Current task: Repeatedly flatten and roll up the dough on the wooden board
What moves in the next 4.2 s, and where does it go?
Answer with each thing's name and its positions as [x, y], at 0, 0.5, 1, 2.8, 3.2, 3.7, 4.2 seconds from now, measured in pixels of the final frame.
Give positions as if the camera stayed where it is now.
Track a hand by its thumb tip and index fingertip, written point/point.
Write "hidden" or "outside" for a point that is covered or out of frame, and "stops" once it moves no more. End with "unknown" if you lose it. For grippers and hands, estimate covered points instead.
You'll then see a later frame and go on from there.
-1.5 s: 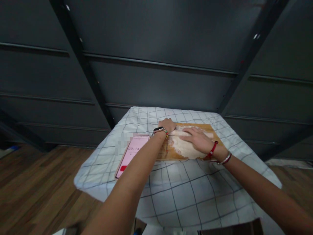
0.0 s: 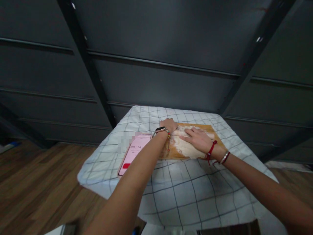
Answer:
left hand: [175, 124]/[172, 123] [175, 124]/[172, 124] [175, 124]/[173, 123] [181, 122]/[180, 122] [180, 120]/[179, 121] [180, 126]/[181, 124] [180, 128]/[180, 120]
right hand: [188, 140]/[180, 138] [195, 138]/[183, 134] [194, 138]/[182, 135] [195, 125]/[192, 123] [194, 127]/[191, 127] [196, 129]/[192, 126] [196, 130]/[196, 130]

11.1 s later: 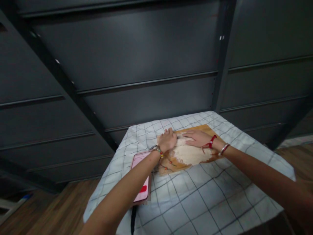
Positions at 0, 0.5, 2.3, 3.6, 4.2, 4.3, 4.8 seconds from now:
pale wooden rolling pin: [186, 142] [186, 147] [188, 148] stops
right hand: [185, 146]/[182, 138] [188, 153]/[182, 140] [183, 152]/[183, 153] [189, 149]/[191, 153] [192, 152]/[185, 143] [191, 153]/[184, 146] [190, 147]/[186, 148]

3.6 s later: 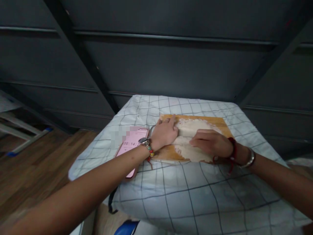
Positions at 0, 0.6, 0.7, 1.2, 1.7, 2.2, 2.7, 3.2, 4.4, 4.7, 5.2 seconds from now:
left hand: [175, 127]/[174, 116] [175, 126]/[174, 115] [175, 126]/[174, 115] [176, 126]/[175, 115] [175, 126]/[174, 115] [176, 126]/[173, 116] [176, 126]/[174, 120] [176, 125]/[174, 121] stops
right hand: [193, 144]/[193, 148] [195, 147]/[190, 134] [194, 148]/[188, 137] [194, 140]/[189, 139] [193, 135]/[191, 138] [196, 125]/[197, 125] [193, 130]/[192, 119] [194, 132]/[191, 117] [195, 125]/[197, 130] [196, 124]/[198, 130] [197, 123]/[201, 130]

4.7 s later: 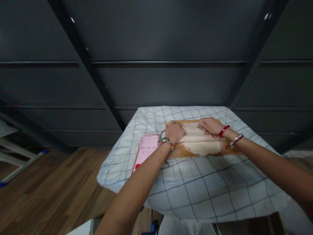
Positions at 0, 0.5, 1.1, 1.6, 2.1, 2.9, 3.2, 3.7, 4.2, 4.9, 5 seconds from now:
left hand: [181, 128]/[179, 126] [181, 128]/[178, 127] [181, 128]/[179, 127] [182, 130]/[181, 128] [183, 132]/[184, 128] [183, 136]/[186, 127] [183, 133]/[185, 130] stops
right hand: [198, 125]/[200, 130] [198, 124]/[203, 130] [199, 130]/[195, 126] [193, 142]/[191, 137] [194, 142]/[192, 137] [195, 146]/[195, 151] [200, 131]/[197, 130] [206, 130]/[197, 133] [205, 127]/[198, 129] [204, 122]/[196, 116] [199, 132]/[192, 126]

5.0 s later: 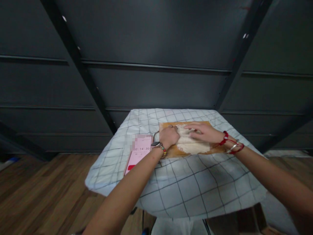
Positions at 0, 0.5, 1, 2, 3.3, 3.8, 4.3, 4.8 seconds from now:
right hand: [191, 133]/[184, 128] [186, 141]/[184, 140] [188, 138]/[185, 138] [186, 136]/[186, 137] [187, 128]/[189, 131] [189, 133]/[186, 124] [189, 131]/[190, 131] [192, 127]/[188, 128]

